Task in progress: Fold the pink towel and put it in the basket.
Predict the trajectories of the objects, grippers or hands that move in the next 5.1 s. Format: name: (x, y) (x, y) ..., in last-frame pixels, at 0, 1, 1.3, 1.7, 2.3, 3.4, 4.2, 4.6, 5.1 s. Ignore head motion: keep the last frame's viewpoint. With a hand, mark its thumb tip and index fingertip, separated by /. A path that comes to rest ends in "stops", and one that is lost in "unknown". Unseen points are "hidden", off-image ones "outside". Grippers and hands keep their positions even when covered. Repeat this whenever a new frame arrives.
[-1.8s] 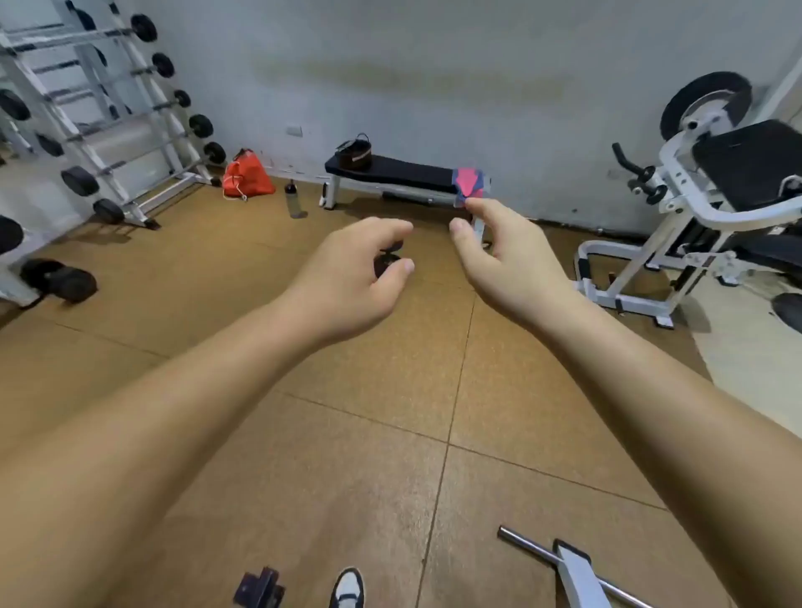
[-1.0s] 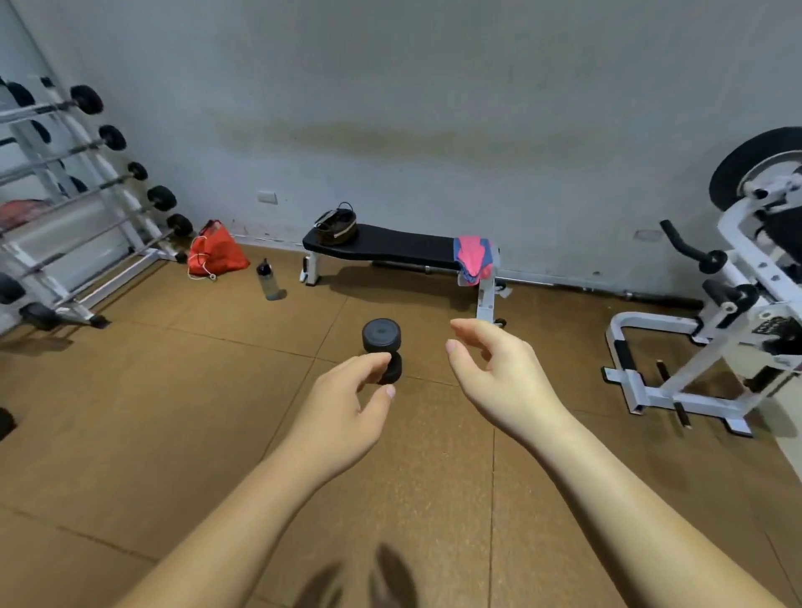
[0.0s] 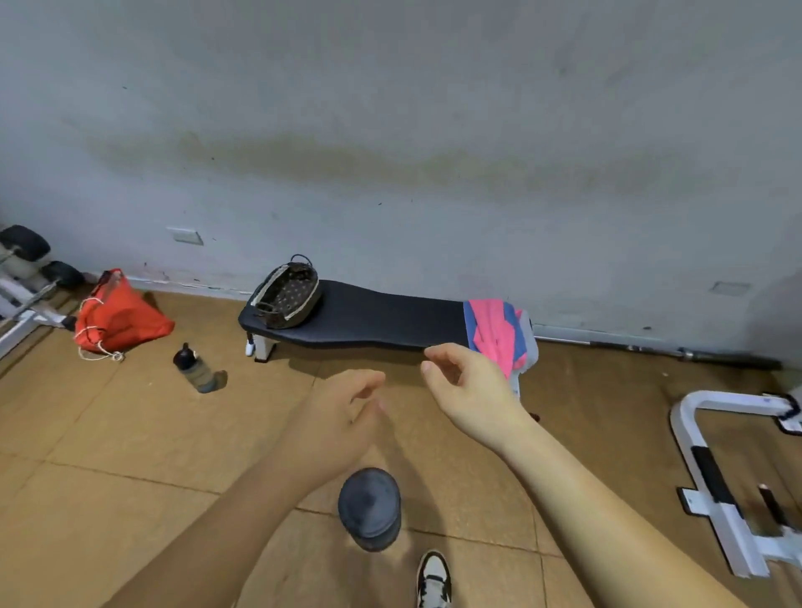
pink towel: (494, 333) (494, 333) (494, 333) (491, 343) (462, 308) (406, 320) (399, 311) (375, 319) (383, 325)
left hand: (381, 398)/(387, 370) (421, 231)/(428, 228) (461, 265)/(468, 262) (464, 307)/(471, 304) (440, 284)/(447, 268) (388, 308)/(379, 301) (374, 291)/(369, 285) (347, 310)/(339, 308) (339, 294)/(337, 296)
right hand: (425, 363)/(423, 348) (450, 237)/(444, 239) (495, 279)/(491, 282) (496, 311)/(497, 315) (450, 277)/(451, 279) (400, 301)/(400, 303) (396, 288)/(401, 291) (409, 291)/(421, 295) (415, 290)/(416, 294)

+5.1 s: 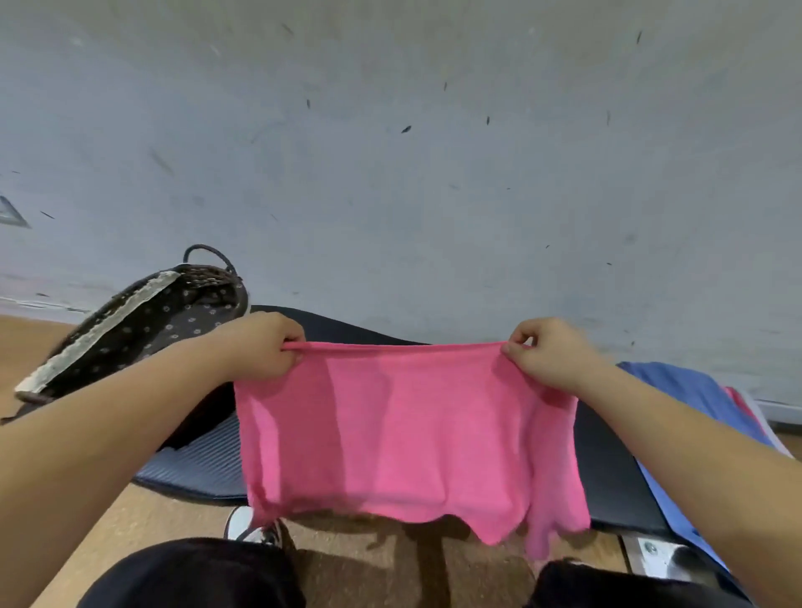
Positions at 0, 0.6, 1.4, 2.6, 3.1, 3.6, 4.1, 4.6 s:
pink towel: (414, 432) (410, 434) (393, 419) (471, 441) (483, 437) (442, 412) (450, 400) (541, 444)
left hand: (294, 355)/(288, 363) (325, 361)/(326, 332) (341, 399)/(319, 358) (511, 390)/(518, 391) (559, 359)/(570, 332) (576, 424)/(569, 385) (602, 396)/(581, 379) (627, 362)/(618, 364)
right hand: (506, 347)/(513, 358) (472, 350)/(471, 340) (403, 434)/(422, 382) (578, 424)/(579, 416) (613, 418)/(618, 427) (621, 458)/(628, 468) (622, 446)/(629, 459) (674, 416)/(682, 429)

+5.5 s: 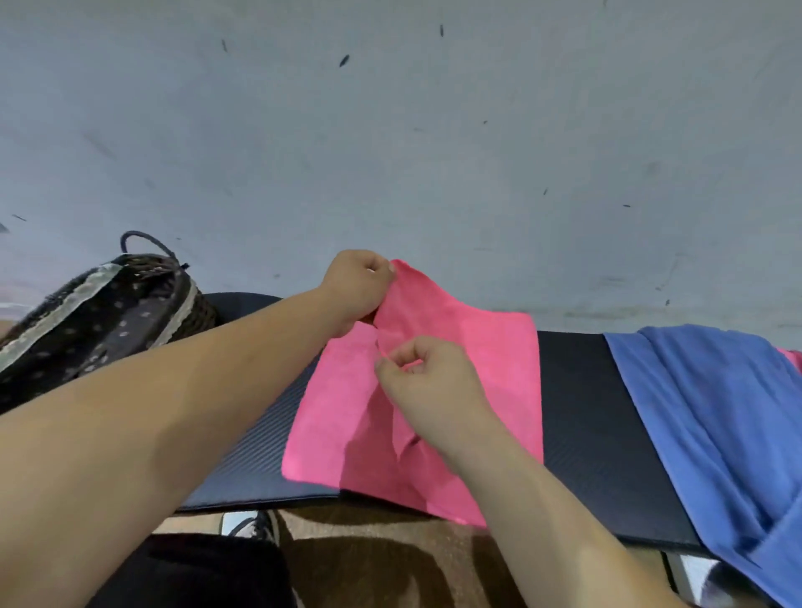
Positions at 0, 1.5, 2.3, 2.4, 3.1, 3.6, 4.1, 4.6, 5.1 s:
pink towel: (420, 401) (397, 407) (429, 425) (416, 424) (420, 434) (418, 433) (416, 434) (411, 424) (420, 420)
left hand: (390, 266)/(390, 283) (297, 444)/(289, 444) (361, 425)/(358, 399) (357, 424)/(358, 398) (314, 401)/(311, 390) (315, 406)/(314, 402) (309, 396)/(304, 397) (370, 464)/(351, 408) (377, 393)/(371, 349)
right hand: (381, 361)/(386, 377) (398, 454)/(418, 386) (422, 520)/(457, 460) (410, 444)/(449, 446) (401, 320)/(411, 324) (405, 322)/(407, 317) (408, 307)/(409, 311) (442, 394)/(453, 363) (466, 450)/(500, 395)

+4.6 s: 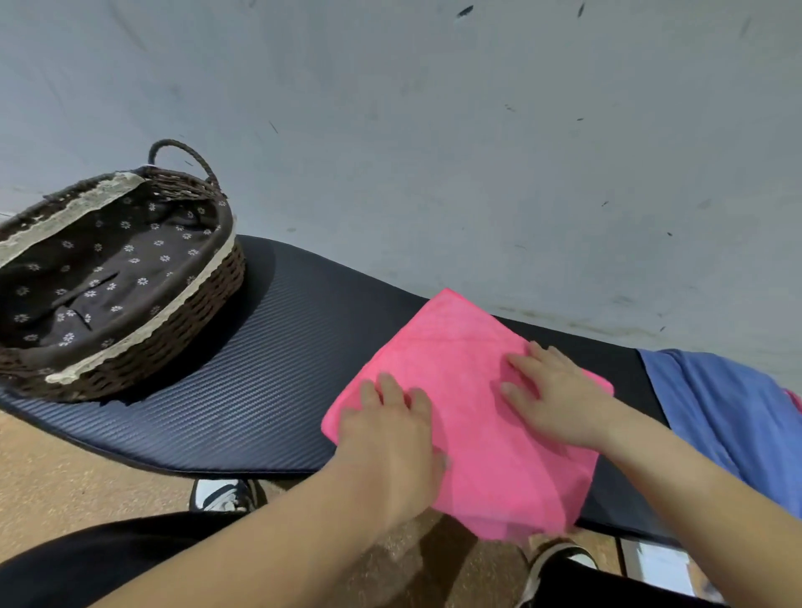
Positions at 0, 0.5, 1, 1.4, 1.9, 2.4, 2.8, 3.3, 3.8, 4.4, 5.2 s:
pink towel: (470, 411) (479, 408) (490, 388) (496, 395) (507, 409) (515, 385) (512, 449) (493, 414) stops
left hand: (438, 447)/(410, 386) (436, 374)/(428, 327) (471, 410)/(466, 357) (448, 461)/(435, 436) (427, 475)/(412, 468) (422, 403)/(410, 408) (412, 452)/(408, 465) (402, 345)/(404, 351) (408, 339)/(406, 339) (426, 344)/(406, 340) (457, 322)/(443, 326)
right hand: (502, 386)/(505, 355) (532, 444)/(560, 394) (537, 450)/(539, 388) (525, 454)/(534, 400) (538, 545)/(549, 475) (612, 468)/(620, 480) (646, 514)/(633, 511) (600, 392)/(594, 398) (580, 374)/(588, 383) (585, 358)/(588, 357) (531, 394)/(524, 364)

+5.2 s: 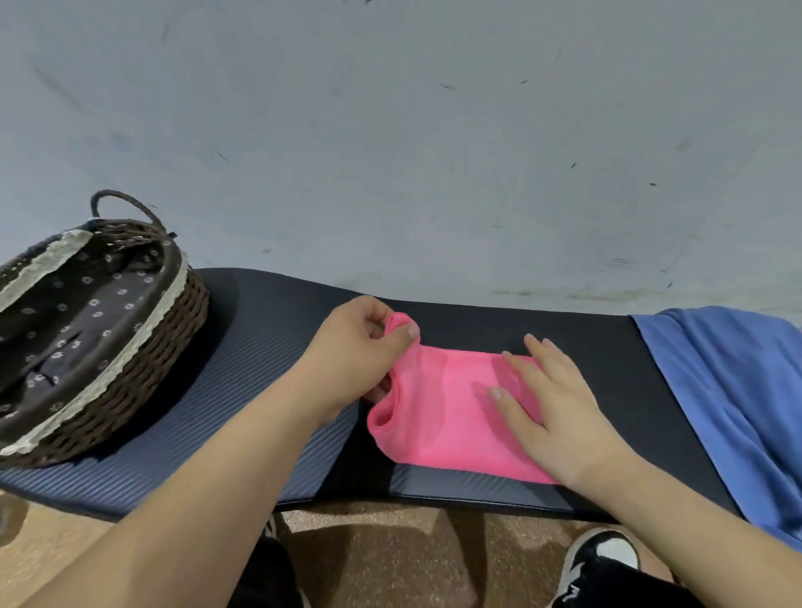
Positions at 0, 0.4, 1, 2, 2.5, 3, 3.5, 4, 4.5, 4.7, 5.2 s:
pink towel: (461, 411) (526, 428) (536, 417) (519, 408) (493, 407) (520, 406) (510, 412) (432, 403) (31, 286) outside (133, 287)
left hand: (410, 324)/(398, 330) (537, 359)/(522, 356) (535, 404)/(531, 365) (500, 406)/(461, 394) (461, 409)/(473, 358) (524, 447)/(520, 407) (522, 442)/(471, 412) (415, 405)/(393, 364) (16, 274)/outside outside (111, 277)/(97, 264)
right hand: (497, 389)/(498, 353) (546, 380)/(555, 408) (561, 384)/(574, 399) (539, 442)/(540, 365) (490, 453)/(499, 359) (525, 439)/(523, 356) (525, 384)/(526, 379) (455, 403)/(465, 385) (139, 266)/(178, 275) (54, 211)/(98, 239) (137, 246)/(147, 267)

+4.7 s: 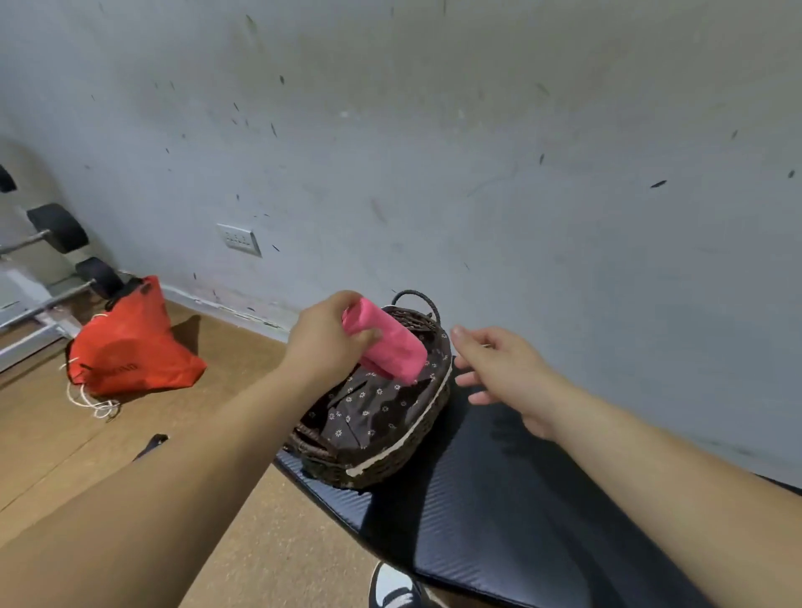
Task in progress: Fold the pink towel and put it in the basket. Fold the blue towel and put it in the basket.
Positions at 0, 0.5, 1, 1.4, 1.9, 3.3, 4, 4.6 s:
pink towel: (386, 341) (408, 362) (411, 363) (417, 353) (420, 372) stops
left hand: (380, 331)/(367, 302) (393, 350)/(386, 338) (425, 370)/(403, 343) (427, 360)/(428, 354) outside outside outside outside
right hand: (455, 325)/(455, 341) (457, 345)/(455, 359) (459, 355)/(456, 371) (517, 371)/(511, 385) outside outside outside outside

